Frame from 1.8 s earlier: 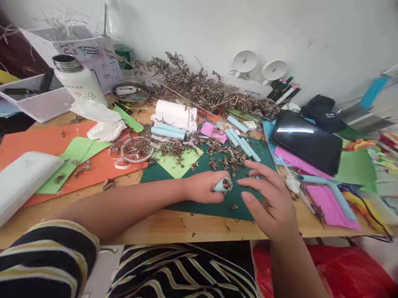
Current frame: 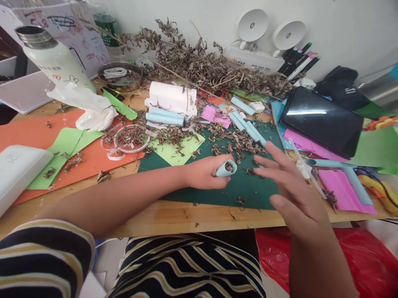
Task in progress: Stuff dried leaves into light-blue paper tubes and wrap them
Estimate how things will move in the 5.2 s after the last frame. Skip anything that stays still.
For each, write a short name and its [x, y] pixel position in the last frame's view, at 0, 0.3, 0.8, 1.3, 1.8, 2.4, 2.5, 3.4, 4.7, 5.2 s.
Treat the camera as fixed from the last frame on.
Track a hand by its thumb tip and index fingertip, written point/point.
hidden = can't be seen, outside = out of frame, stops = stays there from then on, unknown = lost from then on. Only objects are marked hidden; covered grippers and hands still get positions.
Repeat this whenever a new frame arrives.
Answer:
light-blue paper tube: [226, 169] [228, 171] [226, 172] [225, 177] [227, 172] [228, 173] [227, 172] [225, 174] stops
small dried leaf piece: [241, 201] [241, 199] [233, 170] hidden hidden hidden hidden hidden hidden hidden
clump of dried leaves: [243, 143] [243, 143] [243, 143] [243, 143] [245, 142] [242, 142] [244, 145] [232, 164] [237, 169] [231, 170]
right hand: [265, 192]/[251, 172] [241, 202]/[245, 200] [242, 174]/[238, 176] [235, 195]/[230, 185] [239, 148]/[248, 138] [249, 142]/[247, 142] [253, 146]/[250, 144] [243, 176]/[232, 171] [236, 173]/[237, 163] [237, 176]/[228, 176]

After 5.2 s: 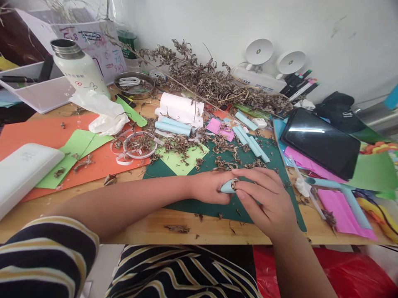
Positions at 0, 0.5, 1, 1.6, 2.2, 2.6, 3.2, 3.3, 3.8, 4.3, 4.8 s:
light-blue paper tube: [228, 187] [230, 186] [230, 188] [230, 196] [232, 187] stops
right hand: [241, 190]/[232, 189] [249, 185]/[245, 181] [243, 185]/[240, 186] [244, 203]/[236, 198] [246, 190]/[245, 190] [242, 198]/[234, 192] [245, 199]/[237, 184] [250, 198]/[242, 184] [238, 201]/[231, 190] unknown

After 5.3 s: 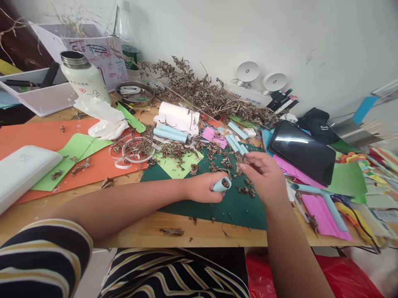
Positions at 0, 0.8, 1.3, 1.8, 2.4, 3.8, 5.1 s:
right hand: [240, 165]/[241, 159] [231, 191]/[230, 193] [232, 189]/[224, 189] [238, 197]/[224, 193] [236, 185]/[234, 190] [230, 189]/[223, 186] [236, 198]/[226, 192]

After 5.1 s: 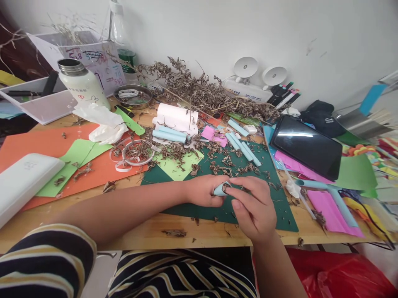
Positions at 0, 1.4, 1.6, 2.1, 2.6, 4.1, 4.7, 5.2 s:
light-blue paper tube: [221, 190] [218, 188] [231, 193] [227, 192] [226, 195] [224, 199] [224, 198] [222, 196]
left hand: [220, 200]/[225, 194] [232, 186]/[226, 194] [233, 197]/[237, 201] [230, 194]/[229, 200] [232, 191]/[225, 201] [233, 192]/[224, 197] [229, 190]/[223, 198] [226, 180]/[225, 198]
right hand: [237, 198]/[226, 192] [281, 164]/[277, 165] [325, 163]/[325, 167] [257, 172]/[254, 169] [246, 168]/[249, 169] [230, 194]/[233, 188] [230, 194]/[232, 192] [229, 190]/[221, 178]

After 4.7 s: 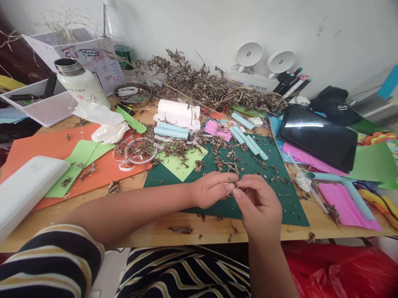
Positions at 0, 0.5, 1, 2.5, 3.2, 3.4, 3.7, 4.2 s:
left hand: [235, 186]/[229, 194] [232, 175]/[231, 194] [240, 177]/[231, 193] [230, 175]/[236, 179] [228, 175]/[238, 172] [235, 179]/[240, 174] [236, 185]/[244, 170] [236, 184]/[238, 178]
right hand: [237, 190]/[239, 188] [235, 186]/[227, 173] [240, 181]/[237, 174] [236, 184]/[235, 182] [230, 185]/[228, 181] [231, 185]/[231, 185] [233, 191]/[242, 179] [234, 188]/[238, 167]

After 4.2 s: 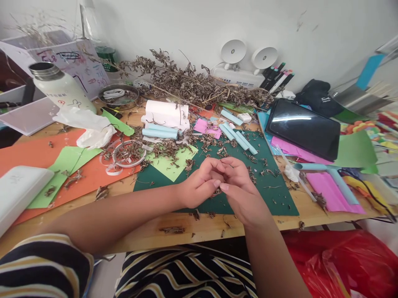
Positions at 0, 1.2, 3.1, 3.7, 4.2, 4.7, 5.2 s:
light-blue paper tube: hidden [216, 189] hidden [199, 159] [277, 187] [280, 204] [241, 185]
left hand: [220, 181]/[223, 175] [211, 190]/[220, 193] [220, 189]/[223, 191] [216, 146]/[209, 144] [305, 206]/[287, 171] [169, 227]/[172, 231] [277, 166]/[267, 160]
right hand: [220, 184]/[222, 164] [221, 186]/[204, 169] [219, 182]/[214, 178] [318, 247]/[309, 242] [262, 198]/[260, 183] [266, 214]/[266, 205] [237, 193]/[236, 182]

